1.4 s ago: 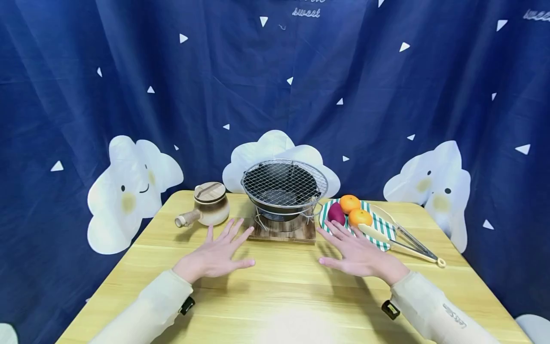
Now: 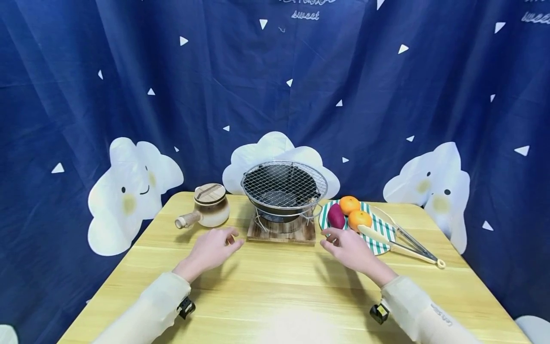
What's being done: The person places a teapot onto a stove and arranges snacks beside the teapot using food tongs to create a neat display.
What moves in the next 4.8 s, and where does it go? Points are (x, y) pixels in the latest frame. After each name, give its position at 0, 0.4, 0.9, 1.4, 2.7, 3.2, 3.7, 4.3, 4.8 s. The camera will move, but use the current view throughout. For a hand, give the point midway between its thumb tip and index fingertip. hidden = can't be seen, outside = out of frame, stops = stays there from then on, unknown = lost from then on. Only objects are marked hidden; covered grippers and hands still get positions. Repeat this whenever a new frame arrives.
left hand: (239, 240) (236, 241) (234, 240) (232, 241) (228, 239) (227, 238) (220, 226) (200, 210) (190, 206)
right hand: (319, 240) (317, 238) (315, 234) (312, 232) stops

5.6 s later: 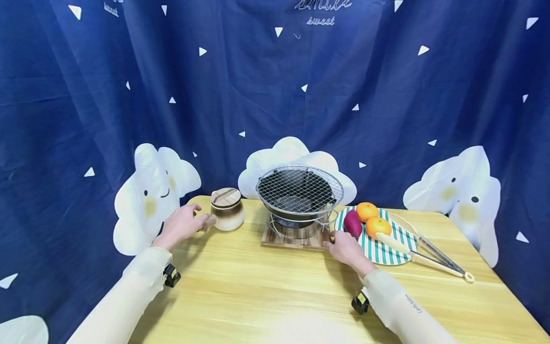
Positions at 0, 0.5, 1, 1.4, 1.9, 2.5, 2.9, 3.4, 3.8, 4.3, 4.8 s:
left hand: (202, 211) (203, 216) (206, 221) stops

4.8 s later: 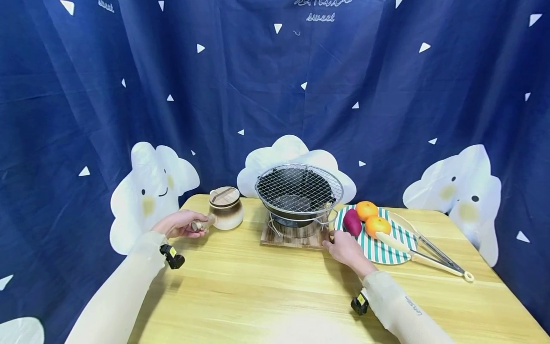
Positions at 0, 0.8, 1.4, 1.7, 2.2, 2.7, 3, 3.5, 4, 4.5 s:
ceramic teapot with wooden lid and side handle: (226, 210) (226, 210) (226, 211) (226, 211) (227, 210) (227, 207) (226, 202) (224, 190) (227, 178) (229, 168)
left hand: (205, 224) (206, 223) (206, 223) (205, 223) (205, 224) (205, 221) (205, 215) (202, 203) (203, 190) (206, 180)

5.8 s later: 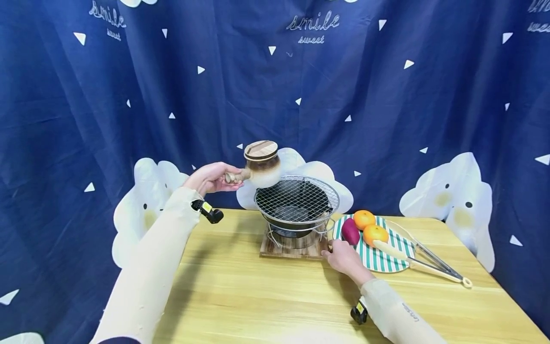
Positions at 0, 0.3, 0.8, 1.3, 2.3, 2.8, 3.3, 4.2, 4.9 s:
ceramic teapot with wooden lid and side handle: (262, 165) (269, 165) (274, 167) (280, 168) (286, 170) stops
left hand: (240, 174) (246, 173) (253, 174) (258, 174) (264, 175) (264, 174) (264, 173) (262, 173) (253, 171)

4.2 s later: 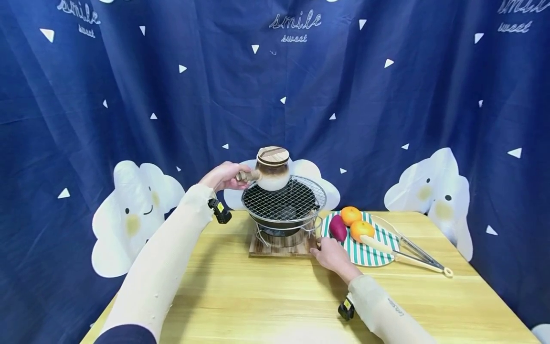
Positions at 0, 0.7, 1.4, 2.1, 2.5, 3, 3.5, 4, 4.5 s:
left hand: (248, 173) (239, 172) (224, 183) (220, 214) (223, 224) (230, 233) (236, 239) (245, 241) (249, 243)

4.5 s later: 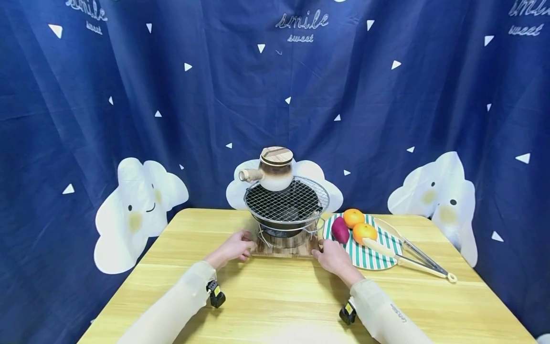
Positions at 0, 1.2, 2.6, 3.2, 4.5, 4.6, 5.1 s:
right hand: (313, 248) (314, 252) (315, 248) (315, 249) (359, 246) (362, 245) (381, 237)

